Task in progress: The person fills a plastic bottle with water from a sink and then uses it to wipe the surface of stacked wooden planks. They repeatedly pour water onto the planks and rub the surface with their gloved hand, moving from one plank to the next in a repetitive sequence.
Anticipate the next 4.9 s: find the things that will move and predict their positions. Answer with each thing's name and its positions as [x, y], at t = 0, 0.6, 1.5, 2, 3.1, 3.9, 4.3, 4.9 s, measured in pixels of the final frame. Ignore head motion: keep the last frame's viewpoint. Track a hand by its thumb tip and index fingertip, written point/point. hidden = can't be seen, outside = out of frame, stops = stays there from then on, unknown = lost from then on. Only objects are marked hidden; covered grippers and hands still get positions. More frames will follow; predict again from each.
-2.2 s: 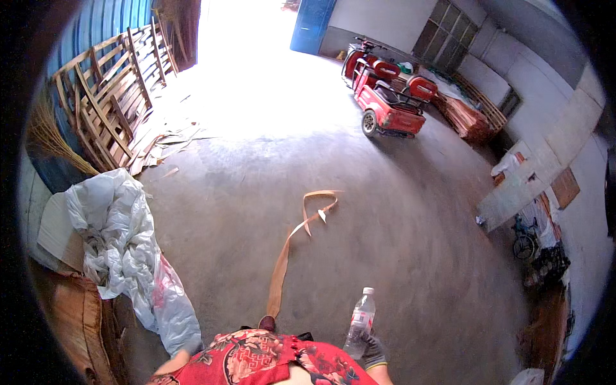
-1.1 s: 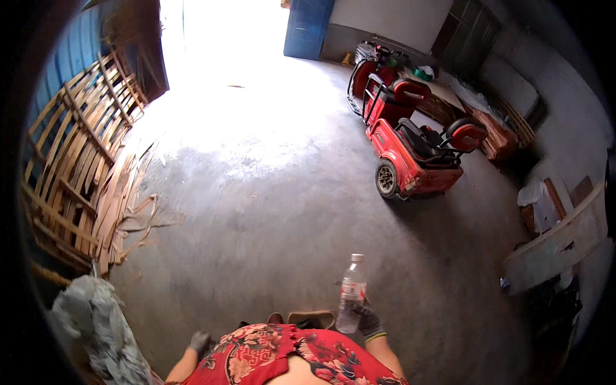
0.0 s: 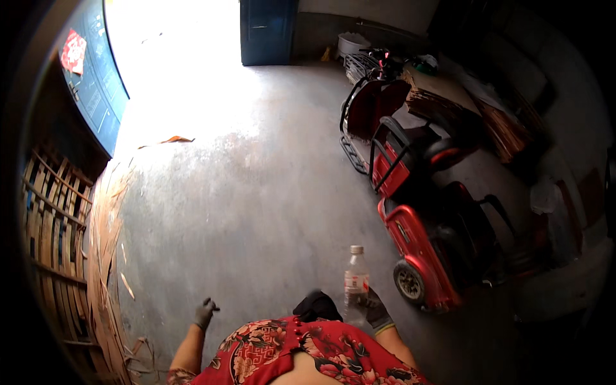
clear plastic bottle with red label: [356, 285] [300, 106] [287, 25] [311, 27] [351, 28] [363, 27] [364, 31] [363, 35]
white bottle cap: [357, 249] [291, 88] [289, 23] [321, 29] hidden hidden hidden hidden
left hand: [213, 303]/[212, 300] [212, 218]/[207, 224] [290, 27]/[287, 25] [316, 32]/[319, 28] [355, 27]/[353, 28] [366, 27]/[362, 27] [367, 31]/[362, 30] [366, 34]/[360, 34]
right hand: [364, 298]/[356, 284] [304, 110]/[300, 109] [291, 29]/[295, 27] [322, 27]/[323, 30] [377, 37]/[375, 37] [367, 19]/[368, 19] [366, 23]/[366, 22] [367, 27]/[365, 27]

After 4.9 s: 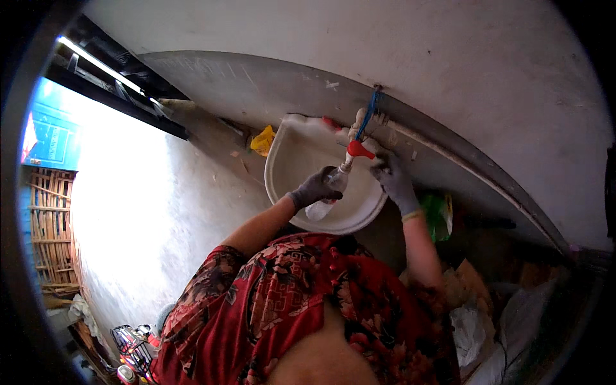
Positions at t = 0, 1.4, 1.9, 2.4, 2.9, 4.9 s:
clear plastic bottle with red label: [327, 194] [325, 197] [325, 198] [328, 196] [333, 194] [339, 188]
right hand: [374, 168]/[380, 156] [383, 241]/[376, 237] [380, 239]/[373, 235] [374, 236]/[368, 232] [386, 233]/[383, 229] [352, 158]/[369, 156]

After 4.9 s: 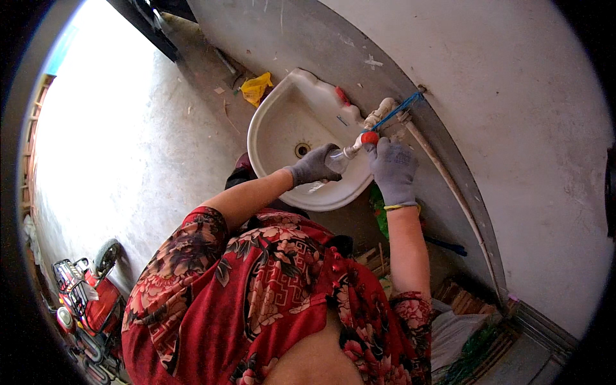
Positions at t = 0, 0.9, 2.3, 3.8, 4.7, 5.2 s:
clear plastic bottle with red label: [331, 166] [327, 166] [212, 158] [57, 199] [33, 232] hidden
left hand: [337, 177]/[339, 153] [334, 178]/[334, 152] [222, 157]/[213, 130] [55, 197]/[56, 208] unknown
right hand: [366, 143]/[381, 148] [365, 144]/[378, 148] [304, 170]/[293, 174] [52, 109]/[53, 111] unknown

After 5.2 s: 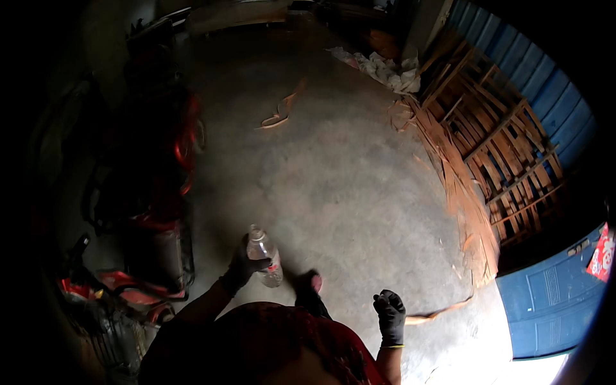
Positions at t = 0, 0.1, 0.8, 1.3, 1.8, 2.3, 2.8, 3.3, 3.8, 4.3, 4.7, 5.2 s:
clear plastic bottle with red label: [264, 258] [270, 229] [320, 104] [323, 65] [333, 44] [333, 35] [332, 28] [328, 22] [332, 20] [338, 16] [345, 18] [353, 21]
white bottle cap: hidden hidden hidden [356, 62] [343, 40] [337, 29] [333, 23] [329, 19] [334, 15] [340, 14] [348, 16] hidden
left hand: [268, 268]/[260, 241] [276, 234]/[267, 209] [325, 104]/[314, 96] [328, 66]/[319, 62] [336, 46]/[332, 43] [336, 36]/[333, 35] [333, 28]/[333, 29] [329, 22]/[328, 23] [332, 20]/[333, 20] [339, 16]/[340, 17] [346, 17]/[347, 18] [353, 21]/[356, 21]
right hand: [383, 299]/[383, 295] [388, 265]/[389, 261] [390, 108]/[389, 108] [355, 64]/[354, 59] [343, 43]/[340, 37] [338, 31]/[334, 26] [335, 23]/[334, 22] [330, 20]/[330, 19] [335, 15]/[335, 15] [341, 14]/[341, 14] [348, 15]/[349, 16] [355, 17]/[357, 18]

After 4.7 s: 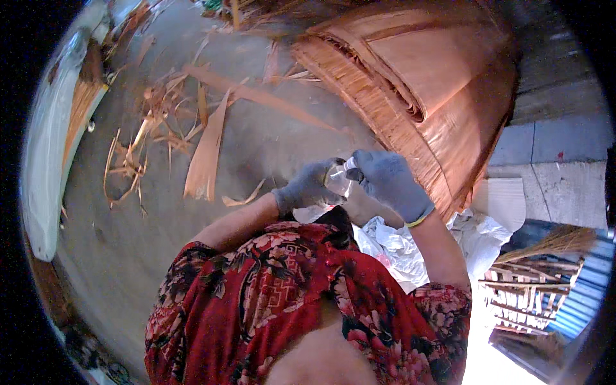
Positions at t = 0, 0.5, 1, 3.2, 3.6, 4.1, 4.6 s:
clear plastic bottle with red label: [329, 189] [372, 127] [431, 104] [510, 118] [488, 109] [490, 187] [452, 223]
white bottle cap: [350, 167] hidden hidden hidden hidden [500, 177] [460, 229]
left hand: [343, 203]/[347, 171] [377, 143]/[382, 116] [436, 115]/[439, 98] [380, 103]/[380, 102] [364, 136]/[359, 133] [437, 156]/[442, 146] [439, 174]/[451, 167]
right hand: [354, 173]/[359, 164] [395, 122]/[404, 117] [450, 91]/[455, 95] [507, 123]/[510, 124] [488, 120]/[487, 117] [488, 191]/[487, 191] [454, 222]/[445, 223]

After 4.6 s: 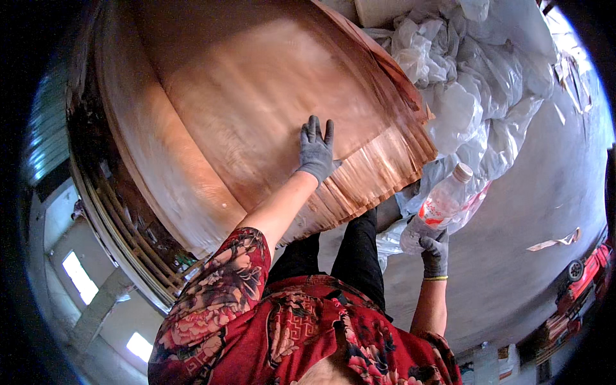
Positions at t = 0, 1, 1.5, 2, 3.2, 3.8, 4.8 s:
clear plastic bottle with red label: [436, 209] [410, 206] [411, 211] [408, 211] [238, 203] [106, 148] [270, 244]
white bottle cap: [463, 172] [430, 178] [433, 193] [431, 191] [211, 187] [112, 136] [251, 228]
thin wood veneer sheet: [154, 144] [154, 144] [154, 144] [154, 144] [127, 193] [144, 178] [163, 171]
left hand: [342, 162]/[330, 122] [368, 137]/[355, 99] [374, 122]/[388, 102] [364, 126]/[366, 123] [163, 279]/[160, 279] [193, 249]/[192, 248] [238, 198]/[219, 193]
right hand: [425, 240]/[430, 214] [397, 231]/[407, 202] [396, 233]/[406, 205] [395, 237]/[405, 205] [254, 236]/[254, 197] [113, 176]/[78, 143] [288, 275]/[287, 252]

